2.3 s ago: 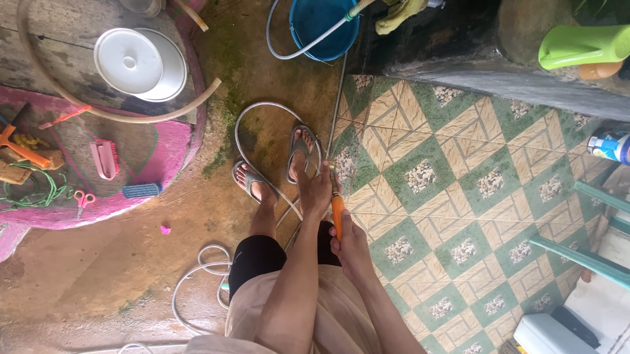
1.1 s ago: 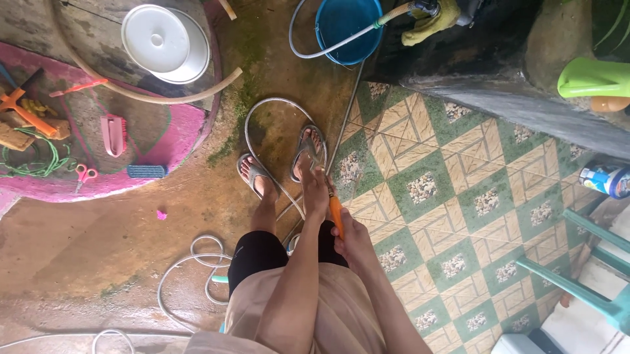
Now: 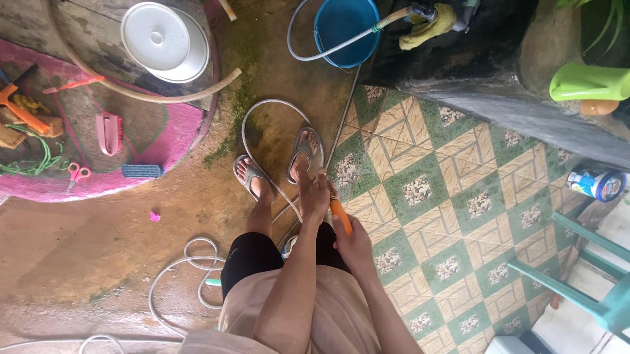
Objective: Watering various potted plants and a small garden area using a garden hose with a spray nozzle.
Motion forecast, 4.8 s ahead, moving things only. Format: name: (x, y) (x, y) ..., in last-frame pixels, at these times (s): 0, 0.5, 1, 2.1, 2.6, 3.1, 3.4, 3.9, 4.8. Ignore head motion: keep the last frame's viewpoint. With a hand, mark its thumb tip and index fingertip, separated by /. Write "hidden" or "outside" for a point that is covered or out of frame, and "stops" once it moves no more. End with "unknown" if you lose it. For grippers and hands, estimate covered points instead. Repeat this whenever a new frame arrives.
orange-handled brass spray nozzle: (335, 205) (298, 204) (210, 272) outside outside outside outside outside outside
long gray garden hose: (244, 134) (223, 164) (198, 197) outside outside outside outside outside outside
left hand: (317, 172)/(302, 157) (274, 191)/(296, 198) (194, 266)/(207, 249) outside outside outside outside outside outside
right hand: (334, 215)/(338, 219) (295, 214)/(302, 197) (194, 320)/(181, 295) outside outside outside outside outside outside

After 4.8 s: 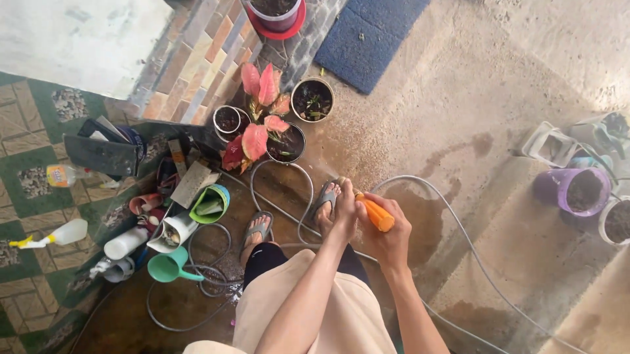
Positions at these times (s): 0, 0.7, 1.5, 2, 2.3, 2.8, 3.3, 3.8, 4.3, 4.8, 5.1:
orange-handled brass spray nozzle: (368, 206) (402, 169) outside outside outside outside hidden outside outside hidden hidden
long gray garden hose: (280, 163) (290, 158) (280, 155) (258, 83) (254, 78) (231, 43) outside (136, 53) (136, 89) (102, 83) (84, 65)
left hand: (345, 182)/(364, 201) (381, 143)/(394, 165) outside outside outside outside outside outside outside outside outside
right hand: (357, 208)/(365, 196) (395, 164)/(404, 155) outside outside outside outside unknown

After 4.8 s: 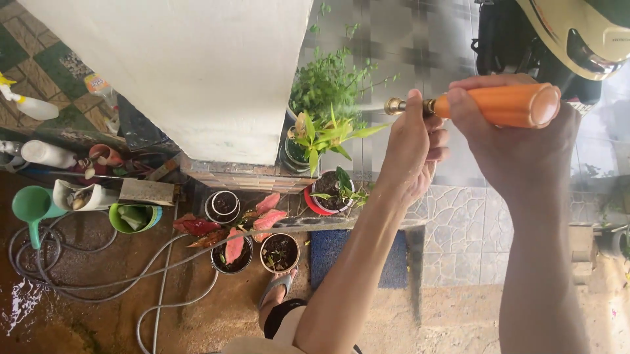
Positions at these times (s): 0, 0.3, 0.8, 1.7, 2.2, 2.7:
orange-handled brass spray nozzle: (471, 105) (469, 108) (467, 237) outside outside outside
long gray garden hose: (166, 267) (173, 249) (157, 281) (201, 322) (230, 311) (226, 305)
left hand: (414, 89)/(430, 116) (412, 89)/(430, 117) (412, 196)/(427, 231) outside outside outside
right hand: (457, 91)/(456, 96) (458, 93)/(457, 96) (461, 225)/(463, 218) outside outside outside

